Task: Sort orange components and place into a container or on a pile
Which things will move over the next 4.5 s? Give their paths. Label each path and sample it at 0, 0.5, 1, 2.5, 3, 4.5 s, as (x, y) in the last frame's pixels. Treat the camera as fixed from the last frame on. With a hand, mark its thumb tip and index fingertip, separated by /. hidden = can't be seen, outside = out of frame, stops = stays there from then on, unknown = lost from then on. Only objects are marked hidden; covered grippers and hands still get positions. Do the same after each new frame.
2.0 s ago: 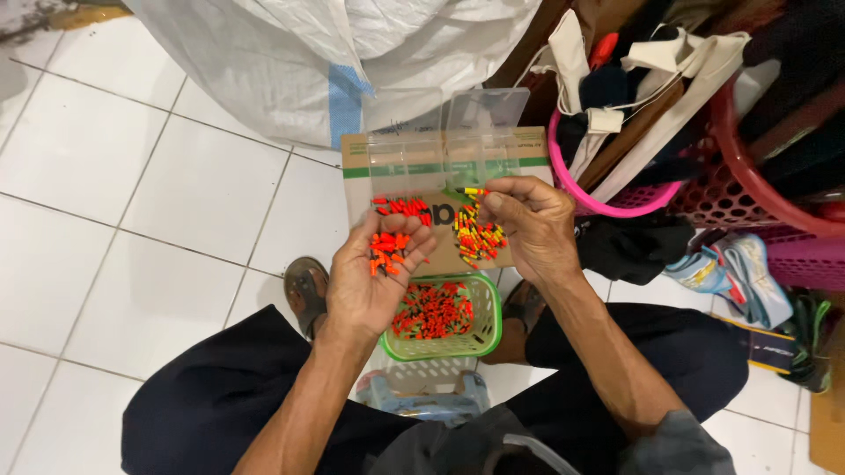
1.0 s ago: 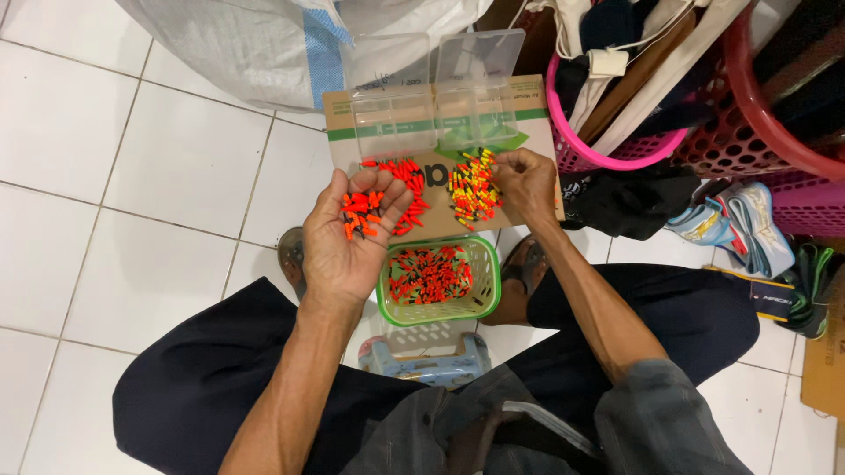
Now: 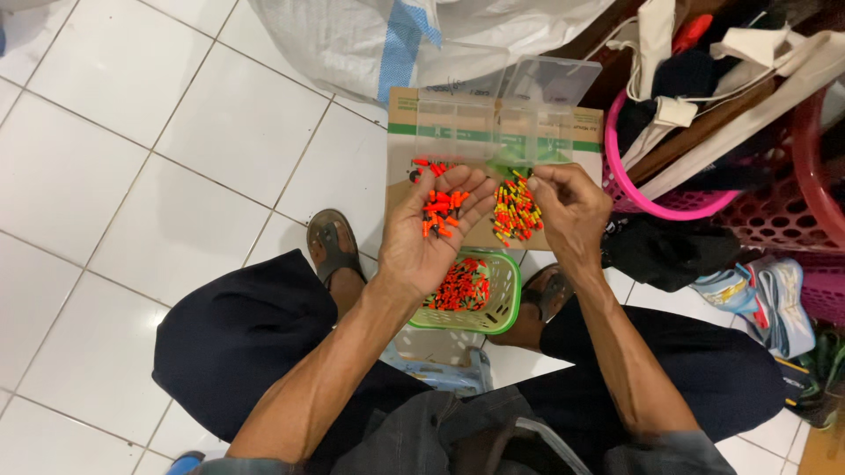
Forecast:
handful of orange and black components: (442, 212) (453, 228) (452, 235) (422, 206) (403, 191) (445, 221)
left hand: (424, 172)/(464, 169) (446, 191)/(475, 189) (455, 196)/(473, 190) (405, 168)/(442, 156) (380, 151)/(418, 136) (425, 184)/(464, 175)
right hand: (529, 180)/(536, 169) (453, 233)/(461, 212) (452, 229)/(456, 212) (506, 170)/(517, 158) (456, 199)/(465, 186) (445, 250)/(458, 233)

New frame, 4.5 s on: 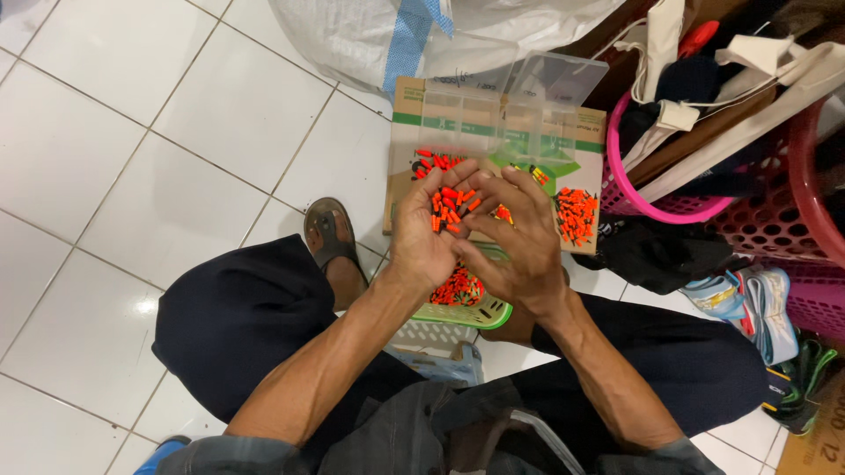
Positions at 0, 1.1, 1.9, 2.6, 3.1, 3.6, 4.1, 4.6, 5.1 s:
handful of orange and black components: (452, 210) (457, 204) (460, 204) (456, 202) (458, 204) (462, 207) (466, 212) (467, 220) (470, 220)
orange component with black tip: hidden (553, 176) (625, 181) (584, 185) hidden hidden hidden hidden hidden
left hand: (434, 171)/(472, 165) (438, 169)/(475, 159) (444, 167)/(480, 158) (440, 168)/(476, 157) (441, 168)/(477, 158) (443, 170)/(482, 159) (446, 174)/(488, 167) (453, 178)/(484, 183) (455, 173)/(500, 181)
right hand: (454, 236)/(467, 219) (548, 181)/(559, 171) (619, 187)/(629, 178) (585, 185)/(587, 174) (592, 189)/(584, 180) (601, 181)/(600, 170) (520, 192)/(530, 175) (469, 213)/(463, 192) (517, 187)/(518, 175)

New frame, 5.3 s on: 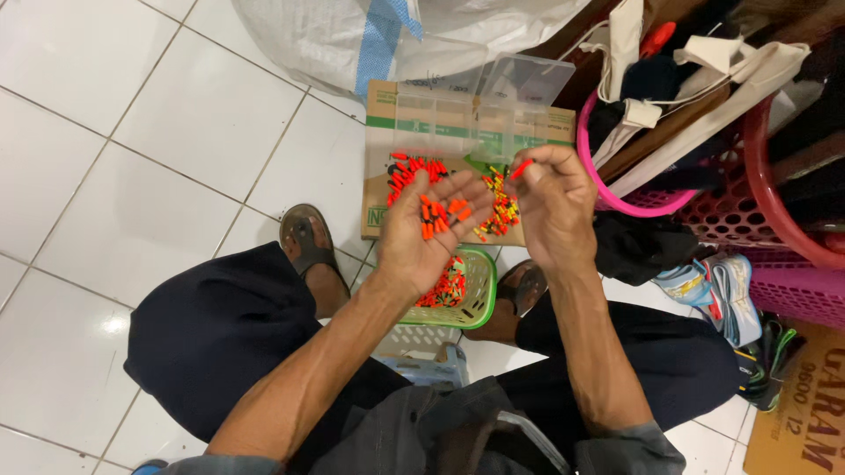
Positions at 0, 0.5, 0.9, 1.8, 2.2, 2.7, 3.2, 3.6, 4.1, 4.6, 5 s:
handful of orange and black components: (441, 215) (390, 175) (386, 171) (403, 179) (416, 187) (418, 197) (419, 197) (415, 195) stops
red-orange tapered component: (522, 168) (500, 170) (467, 177) hidden hidden hidden hidden hidden hidden hidden hidden
orange component with black tip: hidden hidden hidden hidden hidden hidden hidden (473, 188) (483, 178) (571, 180) (570, 202)
left hand: (417, 170)/(467, 171) (355, 129)/(409, 120) (349, 126)/(404, 116) (367, 133)/(421, 123) (384, 141)/(438, 134) (393, 152)/(443, 148) (395, 153)/(446, 149) (391, 150)/(442, 145) (390, 148)/(440, 144) stops
right hand: (529, 169)/(530, 156) (509, 173)/(507, 157) (474, 178)/(477, 169) (440, 177)/(446, 172) (485, 183)/(499, 164) (448, 207)/(440, 196) (443, 209)/(437, 211) (480, 195)/(485, 178) (492, 184)/(498, 167) (574, 185)/(574, 176) (572, 211)/(567, 201)

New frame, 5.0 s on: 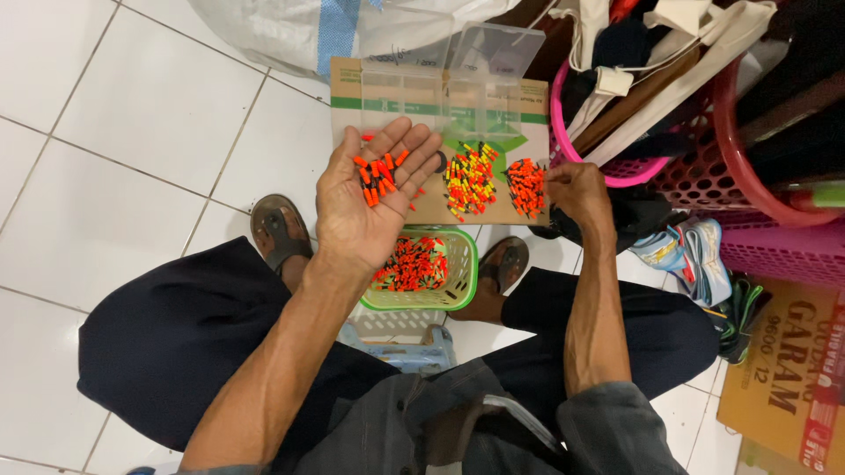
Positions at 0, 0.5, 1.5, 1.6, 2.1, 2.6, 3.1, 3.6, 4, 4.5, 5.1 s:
handful of orange and black components: (378, 177) (379, 174) (379, 175) (380, 175) (378, 175) (380, 176) (384, 179) (391, 183) (399, 194) (400, 198) (396, 191)
orange component with black tip: (545, 178) (553, 193) (549, 190) (550, 184) (545, 165) hidden hidden hidden hidden hidden hidden
left hand: (348, 128)/(403, 120) (349, 127)/(404, 119) (350, 126)/(405, 120) (351, 127)/(406, 120) (349, 127)/(404, 119) (349, 128)/(404, 120) (353, 130)/(409, 124) (360, 135)/(417, 131) (373, 146)/(419, 145) (382, 142)/(425, 144) (380, 142)/(426, 135)
right hand: (547, 187)/(542, 176) (555, 197)/(557, 187) (549, 194)/(552, 184) (549, 187)/(550, 178) (549, 169)/(547, 159) (550, 170)/(544, 159) (553, 149)/(554, 139) (444, 173)/(440, 157) (404, 199)/(393, 166) (406, 200)/(399, 176) (447, 178)/(455, 156)

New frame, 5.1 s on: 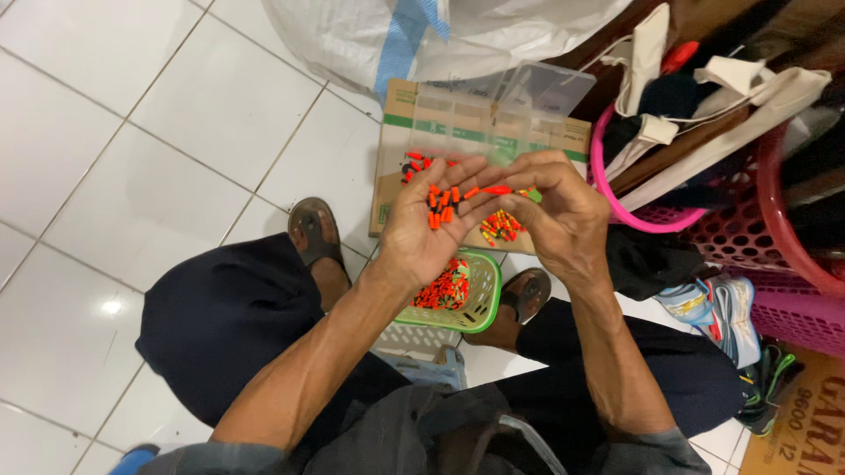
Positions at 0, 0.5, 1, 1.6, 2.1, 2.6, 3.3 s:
handful of orange and black components: (445, 206) (419, 179) (365, 152) (361, 156) (383, 166) (414, 184) (412, 188)
red-orange tapered component: (498, 190) (522, 174) (467, 173) hidden hidden hidden hidden
orange component with black tip: (470, 194) (444, 162) (392, 127) (385, 131) (408, 146) (438, 171) (448, 173)
left hand: (438, 159)/(480, 157) (402, 132)/(448, 124) (339, 101)/(395, 82) (328, 106)/(391, 87) (360, 118)/(417, 103) (399, 132)/(446, 125) (400, 134)/(448, 129)
right hand: (500, 199)/(510, 180) (526, 185)/(541, 171) (473, 180)/(476, 173) (432, 192)/(427, 187) (471, 153)/(472, 158) (440, 175)/(432, 157) (455, 173)/(449, 165)

